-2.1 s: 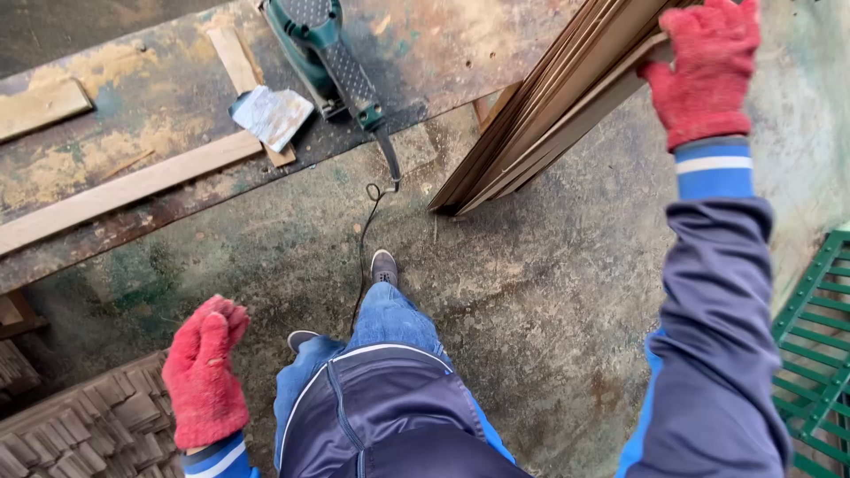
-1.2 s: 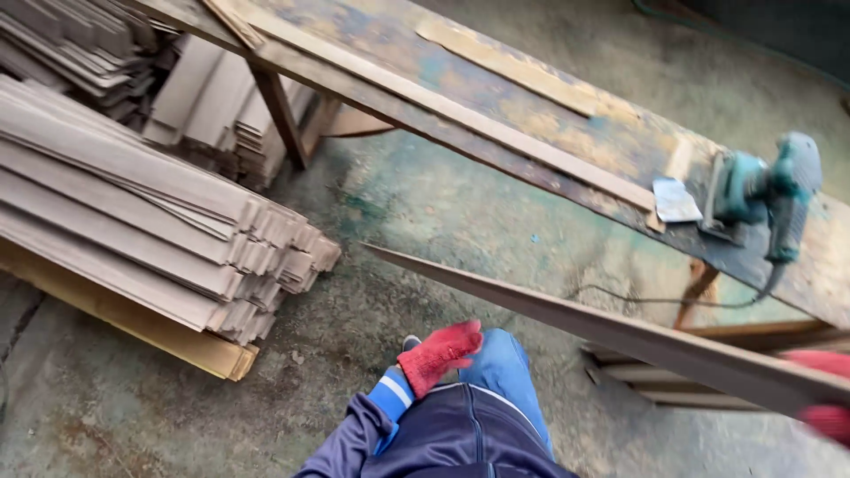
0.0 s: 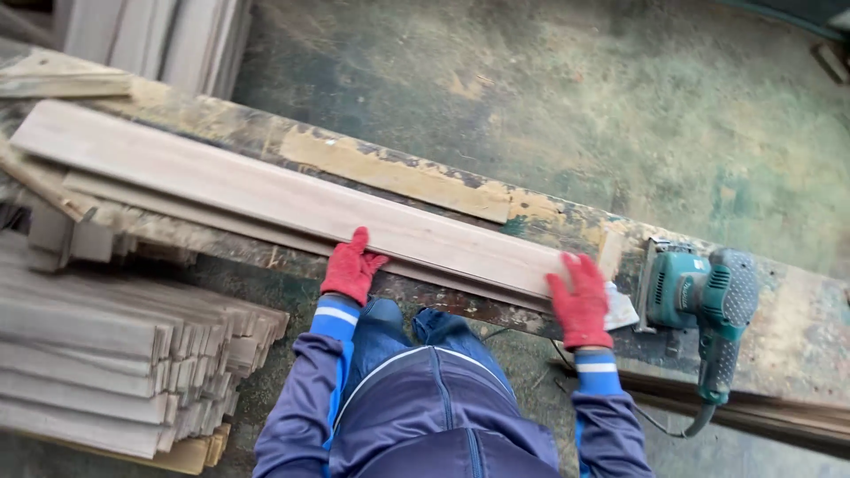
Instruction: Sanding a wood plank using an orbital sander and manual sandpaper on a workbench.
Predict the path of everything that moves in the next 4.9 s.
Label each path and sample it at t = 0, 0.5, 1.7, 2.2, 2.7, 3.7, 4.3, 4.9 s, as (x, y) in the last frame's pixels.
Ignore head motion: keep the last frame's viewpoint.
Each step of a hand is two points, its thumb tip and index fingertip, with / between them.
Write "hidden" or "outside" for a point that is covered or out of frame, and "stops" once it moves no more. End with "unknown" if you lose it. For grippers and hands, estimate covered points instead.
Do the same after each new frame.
long pale wooden plank: (303, 203) (313, 202) (337, 214) (312, 209) (352, 198) (288, 193) stops
teal and grey orbital sander: (699, 299) (699, 299) (699, 299) (702, 292) (566, 259) (286, 189) (258, 175) (127, 146)
small white-blue sandpaper piece: (619, 309) (619, 309) (757, 354) (736, 317) stops
left hand: (359, 230)/(359, 238) (377, 222)/(368, 244) (394, 212)/(373, 181) (371, 230)/(342, 207) (382, 235)/(362, 218) (287, 200)/(322, 210) (241, 173)/(284, 180) (112, 121)/(161, 139)
right hand: (550, 277)/(565, 255) (517, 279)/(541, 256) (768, 371)/(776, 372) (702, 341)/(708, 340) unknown

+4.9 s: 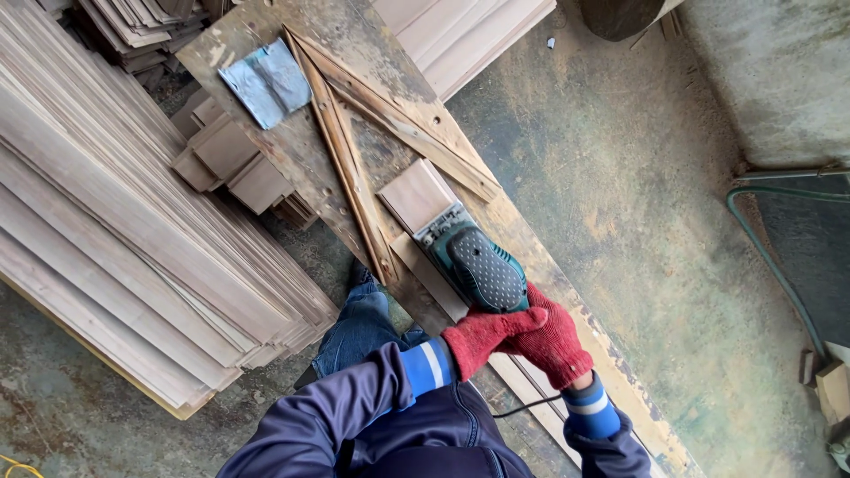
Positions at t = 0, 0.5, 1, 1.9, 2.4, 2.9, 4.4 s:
teal and grey orbital sander: (475, 263) (415, 175) (452, 225) (589, 392) (553, 357) (485, 278) (481, 274)
left hand: (547, 310)/(524, 296) (482, 212)/(468, 206) (515, 274)/(500, 259) (640, 465)/(630, 463) (608, 428)/(606, 428) (550, 336)/(540, 325) (537, 328)/(536, 323)
right hand: (500, 346)/(513, 281) (439, 219)/(441, 202) (480, 279)/(483, 250) (600, 451)/(600, 430) (571, 419)/(576, 385) (515, 337)/(517, 304) (500, 327)/(505, 310)

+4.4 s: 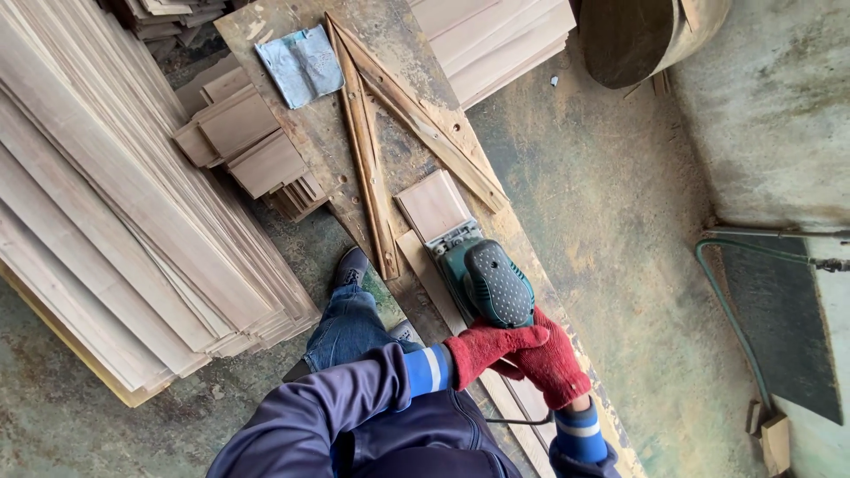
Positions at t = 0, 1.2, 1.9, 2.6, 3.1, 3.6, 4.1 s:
teal and grey orbital sander: (487, 279) (467, 204) (523, 339) (569, 399) (509, 314) (448, 210) (445, 177)
left hand: (541, 334)/(536, 331) (521, 256)/(507, 250) (568, 393)/(556, 382) (614, 473)/(603, 461) (556, 370)/(541, 350) (511, 260)/(493, 247) (504, 237)/(485, 224)
right hand: (504, 331)/(508, 316) (498, 257)/(487, 248) (525, 414)/(546, 372) (575, 462)/(578, 439) (516, 388)/(535, 352) (474, 253)/(467, 247) (469, 231)/(468, 217)

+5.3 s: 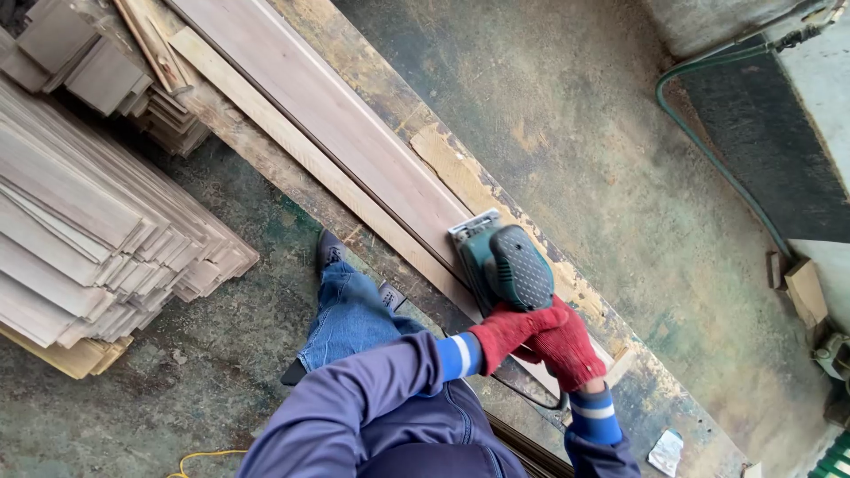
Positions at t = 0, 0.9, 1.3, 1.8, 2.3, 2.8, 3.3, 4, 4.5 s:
teal and grey orbital sander: (506, 264) (421, 166) (329, 89) (348, 124) (446, 234) (545, 308) (504, 267) (333, 121) (271, 76)
left hand: (559, 312)/(553, 313) (488, 200)/(465, 204) (399, 112)/(387, 125) (428, 149)/(396, 154) (523, 262)/(486, 259) (599, 365)/(590, 363) (564, 314)/(546, 314) (401, 133)/(386, 145) (342, 96)/(336, 101)
right hand: (524, 325)/(532, 320) (442, 211)/(456, 213) (363, 125)/(369, 132) (376, 177)/(395, 164) (463, 304)/(479, 267) (559, 363)/(564, 350) (522, 322)/(532, 308) (368, 163)/(373, 167) (298, 112)/(312, 103)

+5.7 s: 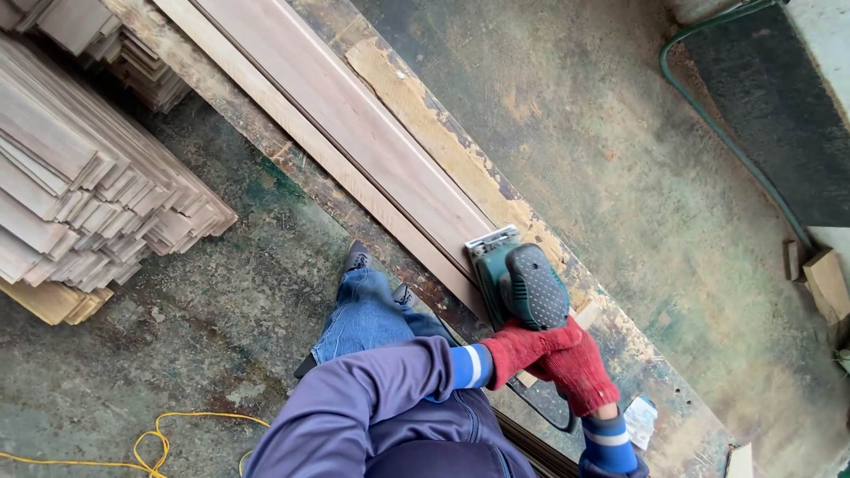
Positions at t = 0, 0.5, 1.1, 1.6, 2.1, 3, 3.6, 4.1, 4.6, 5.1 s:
teal and grey orbital sander: (522, 281) (481, 223) (338, 64) (333, 70) (436, 190) (560, 304) (478, 192) (491, 239) (558, 308) (565, 302)
left hand: (568, 335)/(561, 337) (546, 267)/(520, 266) (408, 70)/(394, 97) (403, 74)/(388, 98) (495, 223)/(486, 223) (617, 355)/(592, 344) (517, 221)/(511, 232) (524, 255)/(523, 266) (607, 360)/(593, 352) (623, 356)/(598, 352)
right hand: (529, 340)/(541, 321) (491, 274)/(508, 272) (369, 87)/(378, 114) (363, 116)/(373, 118) (450, 261)/(474, 235) (588, 357)/(582, 345) (521, 230)/(504, 214) (511, 277)/(508, 255) (601, 356)/(582, 341) (625, 351)/(597, 338)

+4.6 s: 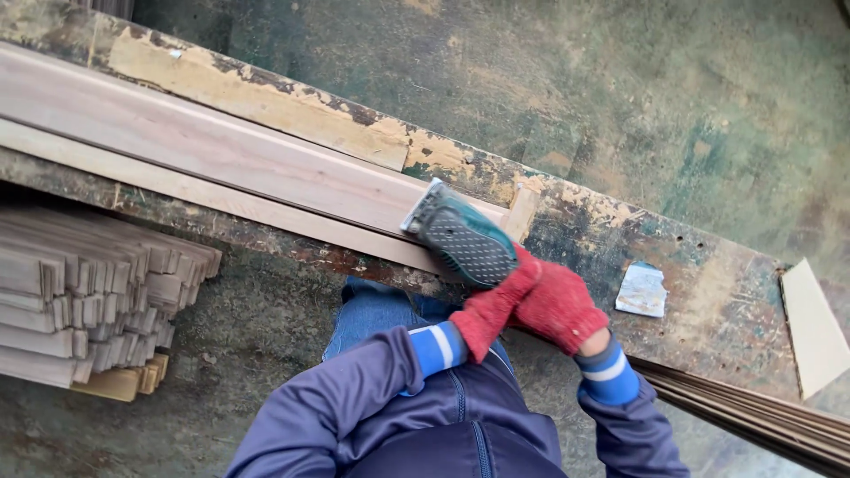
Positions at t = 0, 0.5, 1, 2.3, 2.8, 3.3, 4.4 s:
teal and grey orbital sander: (462, 236) (459, 229) (332, 205) (439, 229) (443, 232) (490, 218) (59, 121)
left hand: (528, 272)/(531, 262) (546, 259)/(536, 259) (360, 212)/(386, 209) (523, 249)/(506, 236) (520, 244)/(517, 240) (553, 245)/(553, 250) (111, 103)/(180, 126)
right hand: (512, 273)/(504, 259) (517, 264)/(504, 254) (376, 233)/(379, 212) (493, 264)/(478, 240) (486, 288)/(484, 244) (530, 269)/(536, 244) (56, 162)/(118, 157)

